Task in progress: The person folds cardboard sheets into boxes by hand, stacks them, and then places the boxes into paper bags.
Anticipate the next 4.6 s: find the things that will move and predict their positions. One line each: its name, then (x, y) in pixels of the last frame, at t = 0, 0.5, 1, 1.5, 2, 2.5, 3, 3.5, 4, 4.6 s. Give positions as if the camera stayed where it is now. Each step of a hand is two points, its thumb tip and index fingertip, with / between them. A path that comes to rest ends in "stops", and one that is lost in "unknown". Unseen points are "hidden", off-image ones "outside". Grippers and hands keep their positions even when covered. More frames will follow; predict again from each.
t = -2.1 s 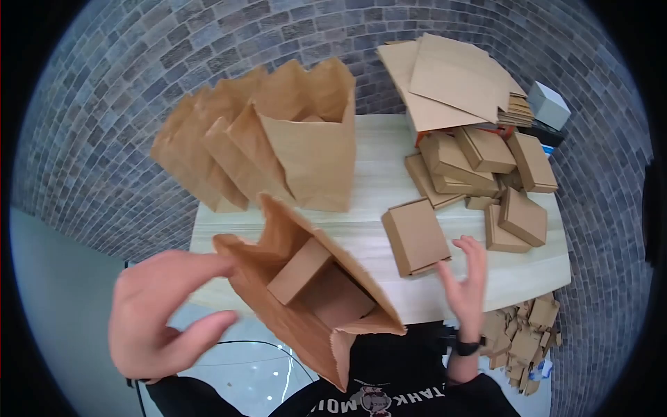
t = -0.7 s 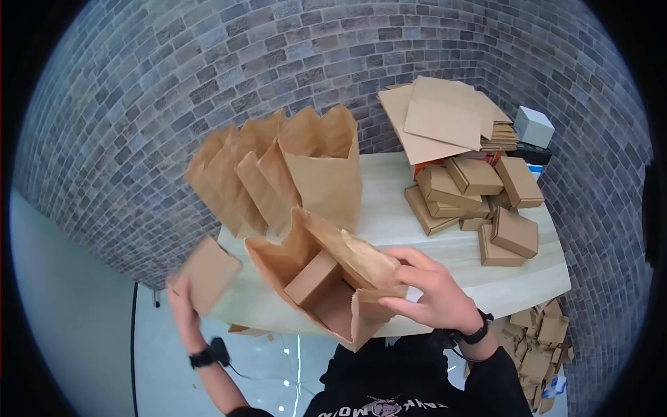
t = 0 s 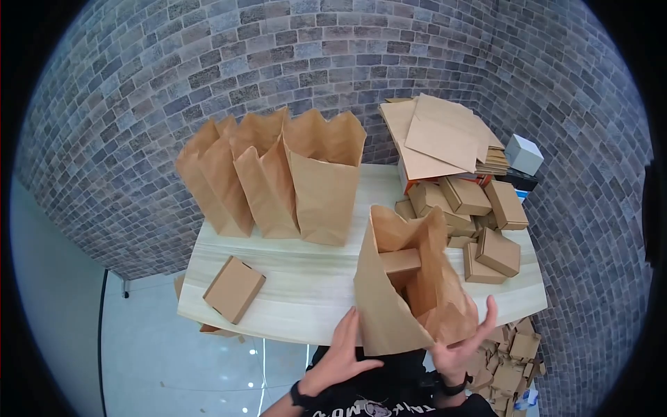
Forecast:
brown paper bag: (409, 284) (380, 232) (378, 192) (384, 171) stops
brown paper bag: (442, 133) (442, 133) (442, 133) (442, 133) (454, 133) (461, 301) (375, 295) (373, 294) (374, 299) (370, 286)
left hand: (379, 362)/(352, 311) (360, 301)/(348, 273) (356, 267)/(346, 246) (346, 277)/(344, 263) (346, 280)/(346, 268) (401, 298)/(406, 296) (322, 293)/(330, 288) (313, 292)/(320, 286) (313, 290)/(322, 287) (296, 281)/(301, 276)
right hand: (430, 332)/(458, 307) (390, 303)/(394, 275) (390, 253)/(395, 225) (460, 164)/(462, 158) (482, 143)/(485, 135) (395, 346)/(392, 337) (444, 286)/(439, 283) (448, 289)/(428, 286) (428, 307)/(420, 300) (451, 289)/(453, 293)

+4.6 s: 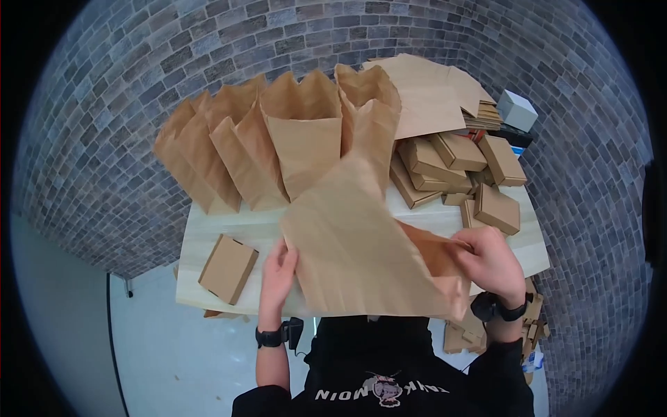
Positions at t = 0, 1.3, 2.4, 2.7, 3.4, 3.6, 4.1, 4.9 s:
small cardboard box: (228, 269) hidden (210, 247) (357, 278) (394, 275) stops
brown paper bag: (365, 250) (285, 288) (405, 253) (398, 227) (421, 235) (416, 229) (442, 234) (442, 234)
small cardboard box: (502, 160) (502, 160) (502, 160) (502, 160) (502, 160) (502, 160) (506, 160) (409, 197)
left hand: (287, 251)/(292, 246) (315, 304)/(305, 277) (218, 307)/(209, 251) (416, 316)/(362, 233) (406, 317)/(417, 304) (405, 312)/(413, 298) (394, 221)/(403, 190) (397, 243)/(429, 35)
right hand: (452, 248)/(455, 252) (352, 247)/(364, 249) (448, 216)/(457, 232) (447, 220)/(453, 236) (486, 201)/(480, 227) (521, 196)/(525, 197) (509, 178)/(530, 166) (479, 226)/(469, 173)

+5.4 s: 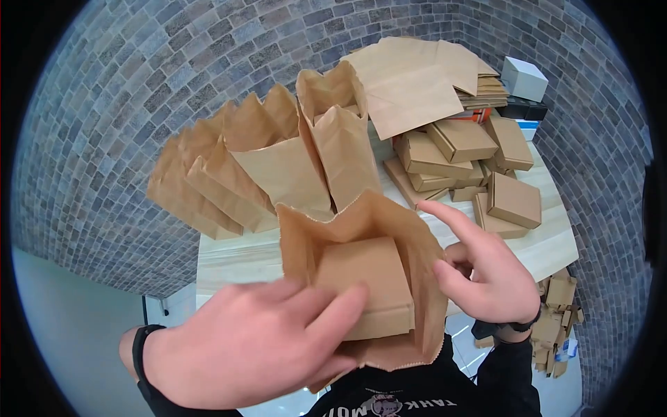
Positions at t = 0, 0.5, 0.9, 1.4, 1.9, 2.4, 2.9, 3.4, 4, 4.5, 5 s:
small cardboard box: (367, 328) (366, 336) (374, 303) hidden hidden hidden hidden hidden hidden hidden hidden
brown paper bag: (365, 279) (334, 293) (336, 253) (355, 241) (341, 241) (344, 233) (217, 309) (169, 276) (169, 257) stops
small cardboard box: (365, 287) (360, 288) (359, 266) (357, 259) (346, 258) (345, 248) hidden hidden hidden hidden hidden
small cardboard box: (515, 200) (515, 200) (515, 200) (509, 198) (509, 198) (492, 236) (444, 240) (497, 202) stops
brown paper bag: (406, 92) (406, 92) (406, 92) (406, 92) (406, 92) (406, 92) (406, 92) (406, 92) (406, 92) (403, 52) (509, 176)
left hand: (335, 357)/(347, 294) (309, 340)/(299, 318) (360, 333)/(354, 317) (341, 325)/(325, 309) (326, 318)/(314, 314) (332, 304)/(319, 299) (212, 338)/(210, 335) (176, 322)/(178, 322) (175, 314)/(171, 315) (188, 368)/(184, 365) (353, 230)/(362, 220)
right hand: (441, 275)/(434, 214) (417, 344)/(433, 291) (470, 285)/(473, 257) (518, 232)/(524, 188) (522, 225)/(525, 182) (498, 277)/(504, 225) (456, 273)/(460, 229) (511, 229)/(516, 190) (453, 145)/(447, 114) (457, 69)/(451, 63) (592, 211)/(584, 195)

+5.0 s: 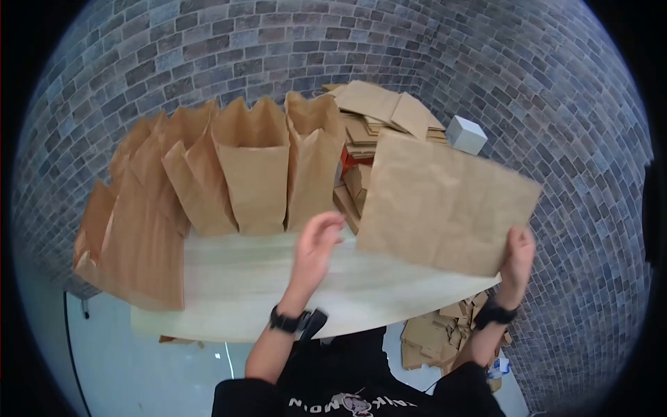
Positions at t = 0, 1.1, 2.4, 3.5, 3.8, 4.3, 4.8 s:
small cardboard box: (433, 232) (433, 232) (433, 232) (433, 232) (431, 231) (452, 213) (253, 242)
brown paper bag: (446, 204) (293, 301) (264, 323) (289, 263) (232, 244) (198, 254) (209, 260)
left hand: (326, 231)/(332, 225) (250, 311)/(232, 305) (297, 324)/(315, 285) (241, 319)/(233, 313) (221, 308)/(210, 303) (220, 320)/(224, 314) (227, 335)/(239, 314)
right hand: (513, 228)/(506, 218) (330, 301)/(322, 262) (335, 335)/(353, 269) (374, 279)/(383, 231) (440, 247)/(448, 217) (450, 262)/(454, 219) (230, 232)/(269, 207)

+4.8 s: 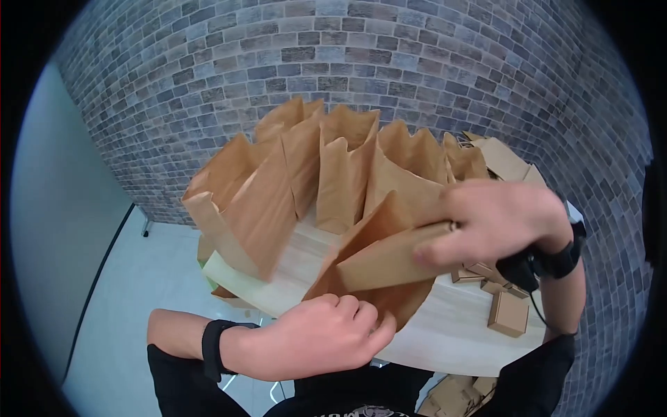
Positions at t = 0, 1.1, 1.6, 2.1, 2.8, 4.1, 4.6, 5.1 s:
small cardboard box: (396, 257) (365, 294) stops
brown paper bag: (375, 261) (373, 260) (378, 261) (375, 261) (367, 269) (366, 278) stops
small cardboard box: hidden (507, 244) (509, 255) (510, 257) (529, 226) (380, 263) (373, 276) (373, 276)
left hand: (349, 329)/(375, 316) (362, 318)/(386, 310) (368, 314)/(388, 306) (359, 316)/(379, 308) (356, 327)/(380, 317) (339, 339)/(356, 332) (299, 334)/(284, 310) (220, 326)/(222, 324)
right hand: (429, 250)/(446, 238) (500, 267)/(504, 237) (510, 281)/(509, 253) (514, 274)/(512, 255) (557, 261)/(590, 216) (415, 252)/(422, 234) (487, 266)/(494, 255) (498, 264)/(508, 246)

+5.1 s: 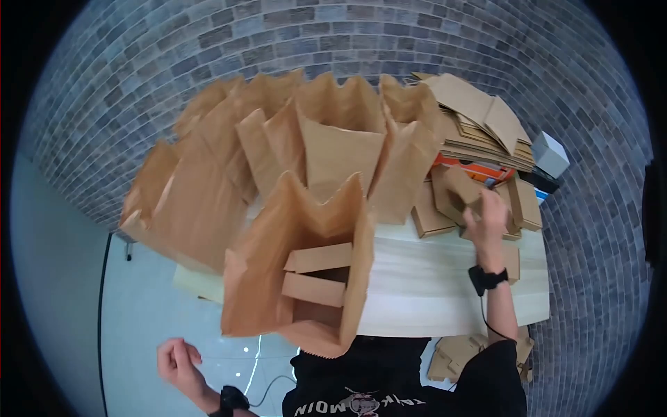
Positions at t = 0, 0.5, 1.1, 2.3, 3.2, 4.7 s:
small cardboard box: (314, 290) (314, 290) (245, 254) hidden hidden hidden
brown paper bag: (302, 266) (303, 256) (238, 230) (236, 210) stops
small cardboard box: (319, 257) (319, 257) (250, 229) hidden hidden hidden
small cardboard box: (467, 191) (439, 271) stops
brown paper bag: (502, 123) (502, 123) (502, 123) (518, 113) (447, 297) (438, 327)
left hand: (185, 341)/(187, 339) (277, 317)/(262, 303) (235, 303)/(234, 302) (282, 319)/(285, 314) (367, 305)/(370, 298) (451, 323)/(461, 314)
right hand: (473, 212)/(481, 190) (431, 304)/(434, 280) (293, 304)/(309, 263) (516, 132)/(517, 133) (494, 321)/(490, 307) (422, 374)/(423, 361)

